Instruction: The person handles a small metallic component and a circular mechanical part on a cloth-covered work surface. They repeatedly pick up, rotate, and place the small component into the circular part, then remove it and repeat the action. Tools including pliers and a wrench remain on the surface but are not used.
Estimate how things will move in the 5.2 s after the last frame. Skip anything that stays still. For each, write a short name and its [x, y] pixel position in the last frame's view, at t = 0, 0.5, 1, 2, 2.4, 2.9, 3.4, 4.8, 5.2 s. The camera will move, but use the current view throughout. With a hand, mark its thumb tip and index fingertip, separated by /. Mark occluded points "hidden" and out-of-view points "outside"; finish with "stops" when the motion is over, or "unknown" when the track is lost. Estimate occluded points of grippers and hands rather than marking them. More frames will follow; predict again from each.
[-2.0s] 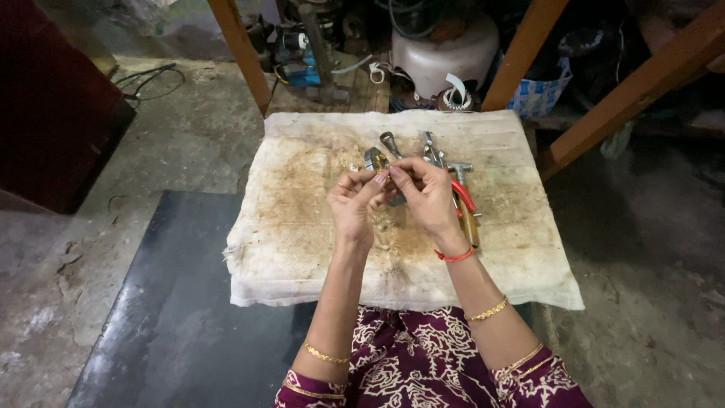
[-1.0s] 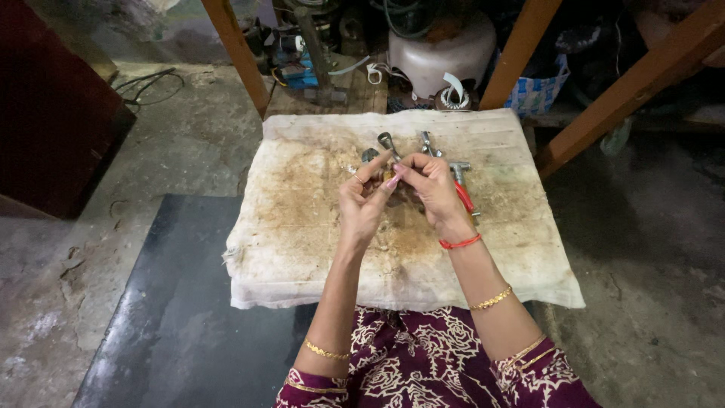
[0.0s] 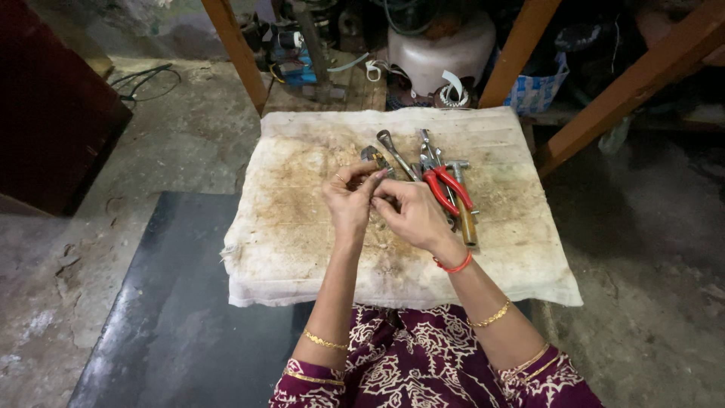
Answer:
small copper-gold wire coil: [369, 181] [383, 192] [392, 185] [402, 180] [373, 167] [386, 184] [403, 193] [371, 170] [379, 179]
left hand: [379, 175]/[375, 166] [390, 189]/[398, 188] [389, 187]/[388, 180] [399, 186]/[394, 167] [377, 172]/[371, 158] [387, 189]/[392, 169] [403, 194]/[410, 184] [375, 172]/[370, 163] [380, 177]/[385, 168]
right hand: [377, 202]/[378, 199] [388, 183]/[389, 183] [395, 166]/[394, 172] [406, 165]/[402, 169] [393, 183]/[393, 187] [391, 199]/[389, 200] [409, 171]/[411, 177] [382, 194]/[381, 195] [395, 179]/[399, 181]

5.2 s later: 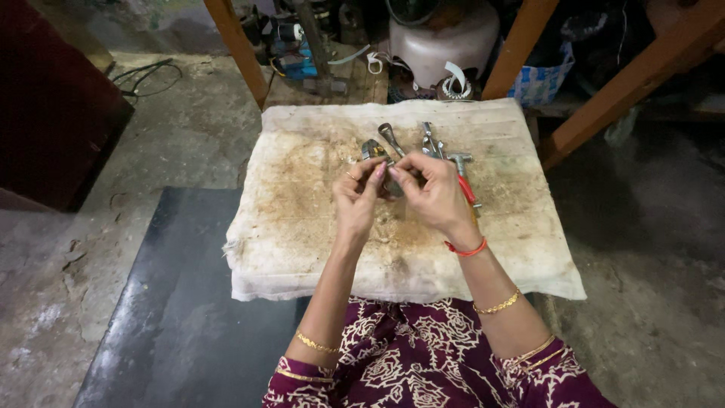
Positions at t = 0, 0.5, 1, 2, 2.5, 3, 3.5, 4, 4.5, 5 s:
small copper-gold wire coil: [378, 172] [395, 176] [393, 171] [391, 179] [400, 176] [404, 175] [398, 175] [385, 178] [403, 181] [404, 178]
left hand: [380, 170]/[384, 161] [397, 182]/[394, 172] [398, 178]/[391, 165] [391, 179]/[397, 168] [397, 177]/[407, 168] [406, 182]/[406, 162] [399, 180]/[399, 167] [387, 175]/[393, 158] [404, 179]/[404, 178] [403, 179]/[406, 168]
right hand: [395, 171]/[398, 173] [399, 161]/[402, 169] [401, 176]/[401, 176] [399, 182]/[404, 180] [405, 160]/[410, 165] [409, 164]/[409, 172] [405, 170]/[405, 178] [401, 179]/[407, 188] [409, 162]/[413, 171] [404, 175]/[398, 174]

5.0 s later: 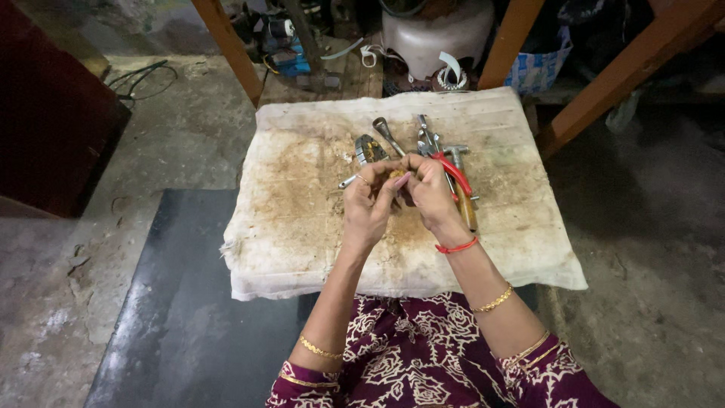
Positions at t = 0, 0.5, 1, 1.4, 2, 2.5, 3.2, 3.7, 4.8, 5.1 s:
small copper-gold wire coil: [397, 175] [398, 173] [370, 169] [370, 173] [406, 190] [394, 177] [389, 180] [379, 177] [378, 183] [385, 183]
left hand: [395, 176]/[398, 165] [401, 178]/[399, 167] [375, 169]/[372, 163] [374, 167]/[377, 161] [411, 189]/[403, 184] [398, 181]/[381, 151] [390, 179]/[388, 168] [383, 172]/[380, 163] [382, 171]/[387, 178] [385, 173]/[389, 177]
right hand: [397, 172]/[391, 171] [397, 177]/[389, 176] [388, 185]/[394, 194] [400, 179]/[410, 184] [402, 170]/[408, 173] [396, 170]/[396, 173] [404, 169]/[406, 178] [388, 185]/[390, 189] [398, 197]/[405, 195] [405, 185]/[410, 187]

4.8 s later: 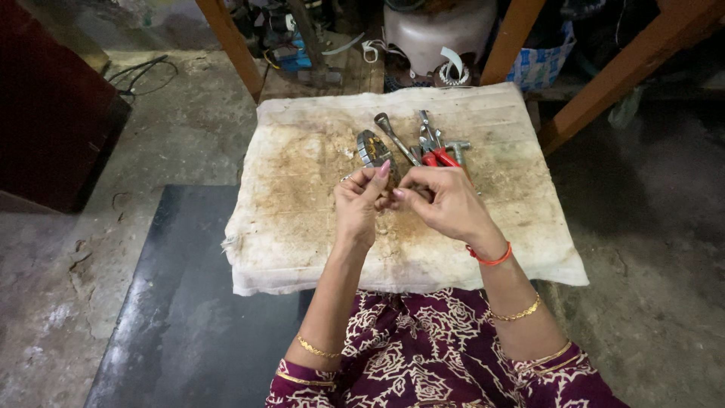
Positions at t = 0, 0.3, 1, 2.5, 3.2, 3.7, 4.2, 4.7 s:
small copper-gold wire coil: [379, 179] [386, 179] [401, 177] [395, 184] [398, 176] [396, 177] [383, 174] [387, 180]
left hand: [383, 168]/[388, 175] [386, 170]/[390, 174] [404, 181]/[406, 169] [396, 181]/[396, 179] [401, 181]/[398, 170] [398, 182]/[393, 171] [387, 177]/[379, 168] [390, 179]/[391, 167]
right hand: [399, 193]/[406, 191] [407, 182]/[412, 184] [419, 172]/[422, 179] [402, 189]/[404, 190] [406, 162]/[409, 172] [407, 165]/[405, 173] [393, 193]/[398, 193] [400, 184]/[402, 182]

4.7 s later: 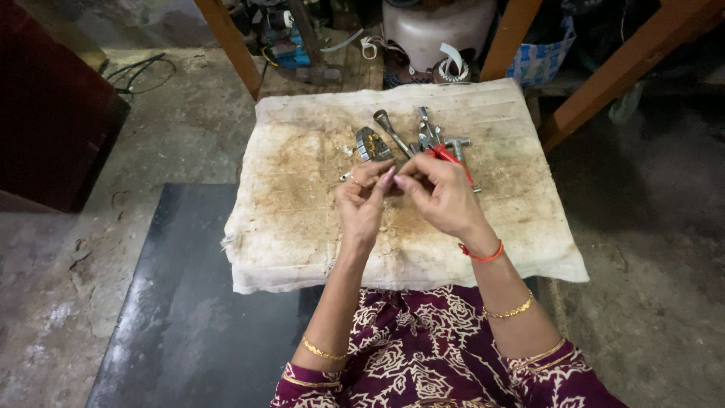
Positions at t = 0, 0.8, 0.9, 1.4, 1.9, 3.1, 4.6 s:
small copper-gold wire coil: [386, 177] [377, 170] [377, 171] [386, 162] [411, 118] [382, 143] [368, 148]
left hand: [390, 176]/[391, 164] [380, 172]/[371, 162] [380, 173]/[371, 162] [388, 163]/[391, 152] [416, 123]/[409, 107] [372, 139]/[372, 124] [364, 146]/[362, 138]
right hand: [400, 181]/[402, 179] [388, 193]/[389, 190] [386, 195]/[386, 190] [402, 148]/[406, 154] [419, 115]/[418, 124] [384, 130]/[384, 138] [379, 151]/[386, 153]

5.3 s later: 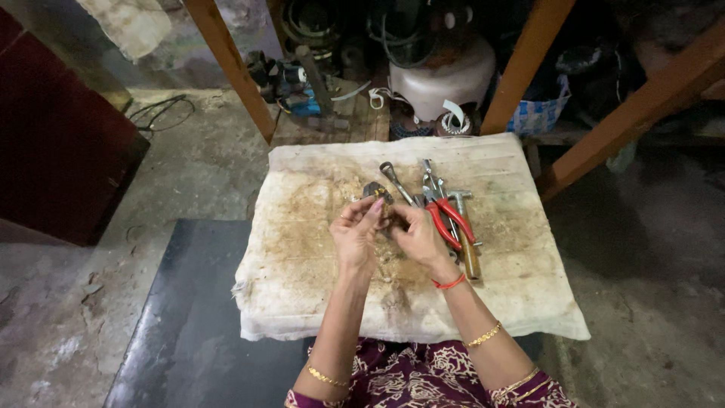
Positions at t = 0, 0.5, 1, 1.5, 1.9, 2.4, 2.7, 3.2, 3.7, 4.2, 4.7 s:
small copper-gold wire coil: [377, 206] [375, 221] [384, 217] [386, 223] [384, 212] [375, 208] [370, 207] [371, 219] [372, 223] [375, 224] [384, 222]
left hand: [376, 205]/[372, 197] [379, 220]/[382, 212] [384, 221]/[384, 209] [386, 228]/[385, 218] [388, 220]/[379, 200] [383, 210]/[377, 199] [375, 206]/[367, 199] [374, 218]/[373, 209] [374, 217]/[376, 215] [376, 220]/[386, 227] [387, 225]/[384, 205]
right hand: [390, 225]/[383, 219] [387, 230]/[386, 224] [388, 214]/[388, 216] [391, 213]/[393, 217] [393, 208]/[390, 216] [390, 219]/[386, 217] [386, 227]/[382, 218] [385, 227]/[387, 220] [381, 229]/[386, 222] [382, 223]/[385, 221] [392, 212]/[389, 217]

